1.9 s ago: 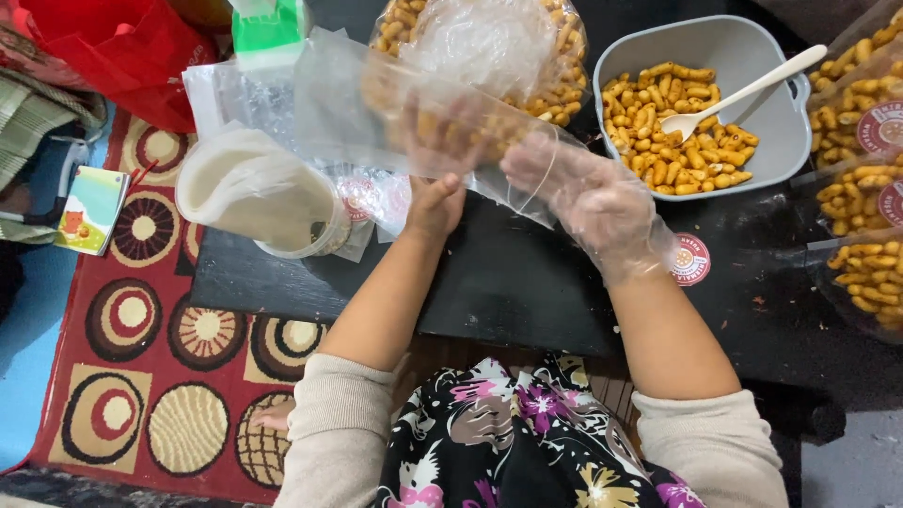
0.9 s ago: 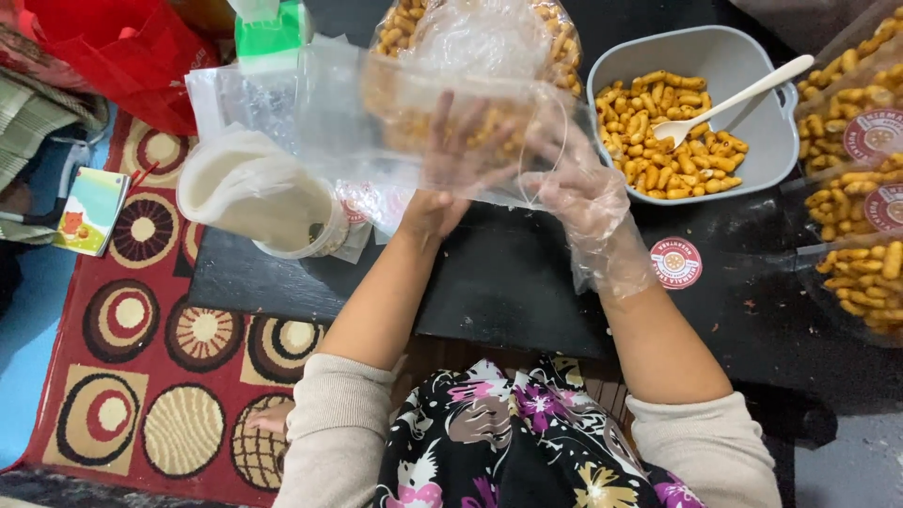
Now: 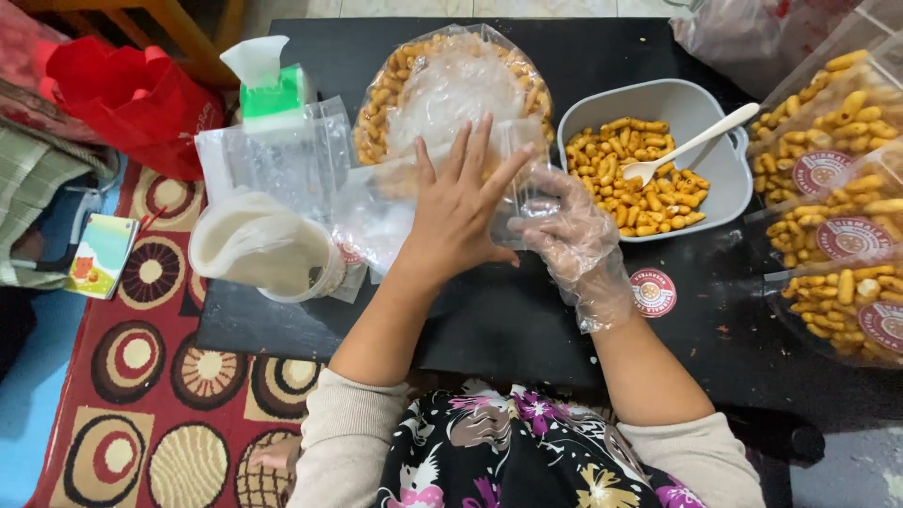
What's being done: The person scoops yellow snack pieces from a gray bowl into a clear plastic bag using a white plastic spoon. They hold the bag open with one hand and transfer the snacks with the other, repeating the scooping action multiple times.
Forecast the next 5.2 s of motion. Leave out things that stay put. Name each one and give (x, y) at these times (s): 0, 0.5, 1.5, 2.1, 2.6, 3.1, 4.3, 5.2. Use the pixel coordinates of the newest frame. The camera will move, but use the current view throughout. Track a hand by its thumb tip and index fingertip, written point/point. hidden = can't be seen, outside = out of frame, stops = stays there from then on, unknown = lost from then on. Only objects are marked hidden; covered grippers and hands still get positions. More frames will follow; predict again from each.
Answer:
clear plastic zip bag: (440, 205) (454, 221) (474, 217) (480, 218) stops
white plastic spoon: (683, 148) (683, 148) (685, 143) (708, 165) (693, 180) (685, 173) (670, 173) (671, 165)
left hand: (507, 262)/(533, 145) (504, 267)/(520, 168) (518, 248)/(525, 151) (523, 241)/(532, 150) (523, 247)/(533, 149) (531, 247)/(538, 146) (532, 241)/(538, 141) (532, 233)/(528, 139)
right hand: (520, 232)/(522, 224) (551, 212)/(534, 183) (672, 144)/(680, 129) (722, 164)/(767, 119) (697, 175)/(722, 155) (727, 151)/(748, 144) (700, 167)/(720, 150) (721, 161)/(747, 152)

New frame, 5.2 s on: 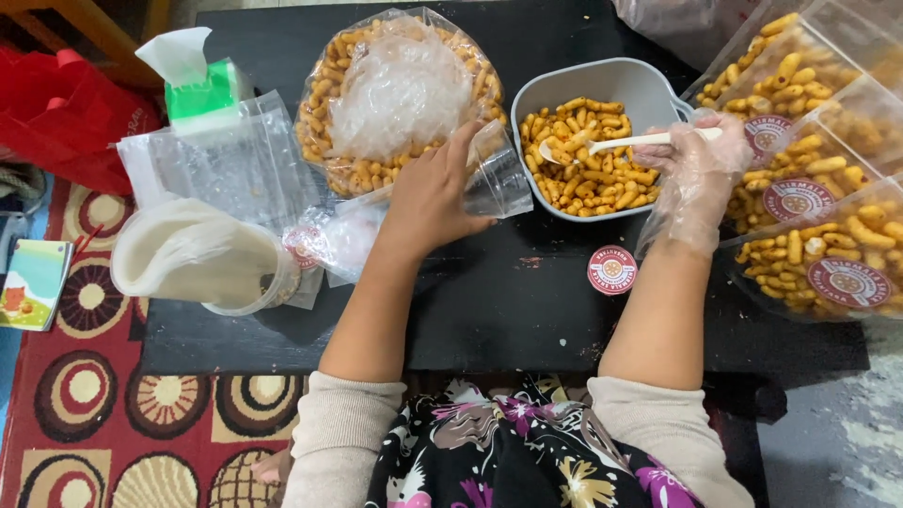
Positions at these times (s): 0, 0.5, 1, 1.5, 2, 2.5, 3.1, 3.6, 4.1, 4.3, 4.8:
white plastic spoon: (625, 141) (569, 149) (677, 130) (655, 150) (648, 141) (585, 144) (595, 166) (680, 129) (626, 154) (634, 149) (621, 137)
gray bowl of snacks: (600, 138) (600, 138) (600, 138) (600, 138) (600, 138) (600, 138) (597, 143) (581, 161) stops
left hand: (493, 222)/(478, 124) (490, 219)/(479, 120) (490, 225)/(487, 128) (489, 227)/(490, 120) (494, 220)/(479, 117) (493, 216)/(481, 117) (485, 219)/(472, 117) (471, 220)/(461, 117) (478, 219)/(465, 132) stops
right hand: (673, 133)/(697, 122) (602, 134)/(632, 117) (709, 121)/(711, 113) (685, 126)/(692, 118) (698, 127)/(719, 124) (639, 126)/(647, 121) (619, 121)/(613, 125) (728, 108)/(714, 106) (669, 123)/(666, 121) (680, 126)/(681, 121) (686, 111)/(692, 112)

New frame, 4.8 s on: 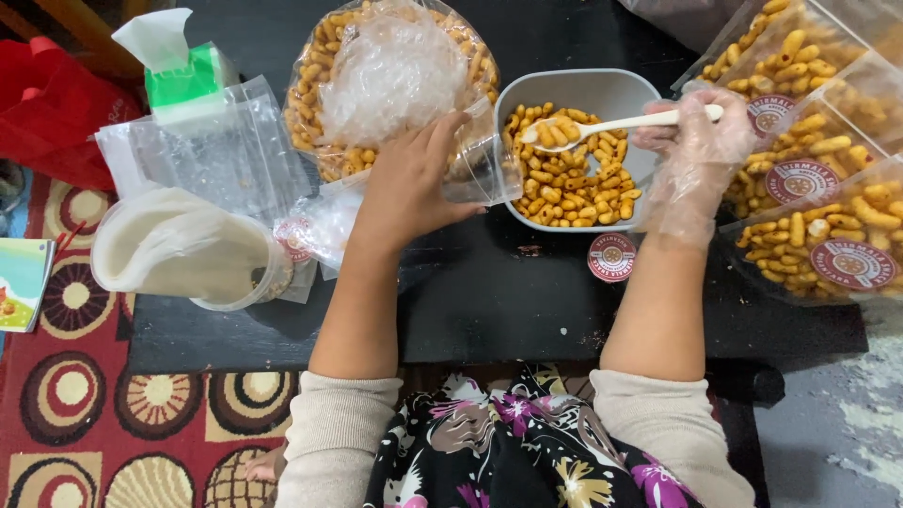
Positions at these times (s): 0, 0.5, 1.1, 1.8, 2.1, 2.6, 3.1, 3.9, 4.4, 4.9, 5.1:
white plastic spoon: (621, 124) (626, 124) (618, 148) (632, 131) (583, 132) (649, 101) (667, 124) (621, 139) (589, 133) (566, 140) (661, 129)
right hand: (687, 96)/(693, 97) (697, 97)/(695, 99) (656, 109)/(657, 110) (693, 105)/(703, 103) (650, 99)/(656, 100) (709, 90)/(711, 90) (717, 102)/(714, 100) (680, 111)/(682, 108) (653, 99)/(657, 96) (627, 127)/(627, 125) (720, 99)/(711, 91)

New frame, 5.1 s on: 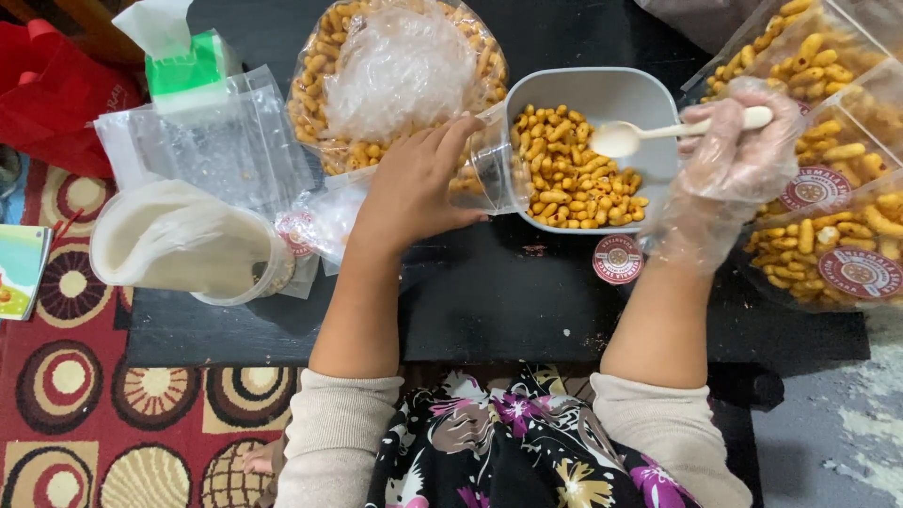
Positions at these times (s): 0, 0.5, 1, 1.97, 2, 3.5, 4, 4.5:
white plastic spoon: (677, 130) (651, 139) (633, 137) (565, 152) (565, 156) (632, 137) (608, 132) (664, 118)
left hand: (482, 219)/(477, 125) (483, 218)/(478, 122) (485, 213)/(480, 124) (482, 206)/(480, 110) (483, 207)/(480, 111) (492, 215)/(483, 128) (494, 216)/(483, 128) (484, 197)/(447, 101)
right hand: (741, 101)/(731, 92) (705, 106)/(701, 104) (690, 111)/(691, 109) (608, 146)/(616, 141) (618, 147)/(621, 143) (697, 107)/(698, 107) (684, 102)/(687, 95) (756, 127)/(746, 113)

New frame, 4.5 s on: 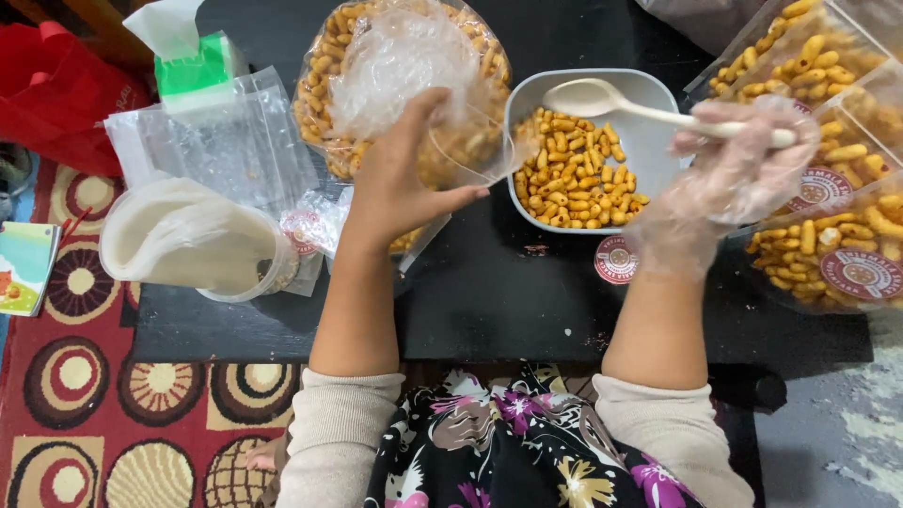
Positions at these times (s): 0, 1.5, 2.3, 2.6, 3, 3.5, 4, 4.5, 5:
clear plastic zip bag: (437, 176) (430, 188) (427, 187) (419, 177) (420, 168) (426, 190) stops
white plastic spoon: (663, 116) (637, 133) (571, 151) (685, 117) (705, 145) (639, 148) (626, 141) (632, 131) (581, 144)
left hand: (485, 194)/(449, 98) (489, 216)/(480, 127) (488, 211)/(476, 119) (459, 185)/(417, 82) (449, 192)/(400, 84) (478, 220)/(477, 126) (474, 222)/(482, 126) (484, 217)/(479, 129) (482, 214)/(477, 129)
right hand: (754, 124)/(745, 111) (704, 101)/(707, 103) (641, 150)/(639, 138) (792, 120)/(782, 111) (770, 102)/(760, 98) (684, 117)/(681, 111) (675, 113)/(683, 106) (701, 100)/(708, 101) (665, 137)/(630, 130)

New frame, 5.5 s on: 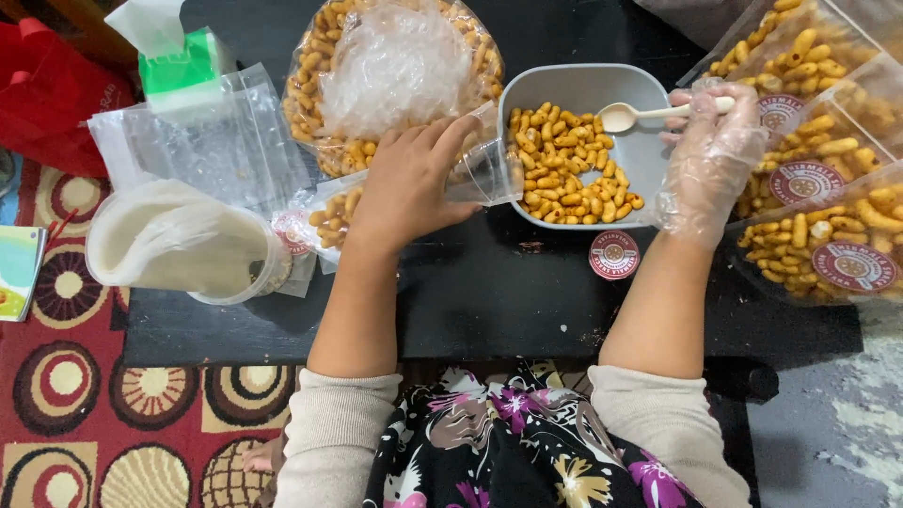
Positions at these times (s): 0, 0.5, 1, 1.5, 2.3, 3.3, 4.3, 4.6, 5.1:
white plastic spoon: (663, 113) (621, 138) (620, 132) (567, 137) (673, 143) (637, 131) (663, 114) (623, 137) (614, 137)
right hand: (706, 96)/(702, 95) (664, 106)/(671, 98) (681, 108)/(686, 101) (628, 111)/(636, 105) (724, 106)/(714, 104) (709, 96)/(710, 98) (710, 92)/(703, 97) (660, 100)/(660, 106) (671, 105)/(681, 101)

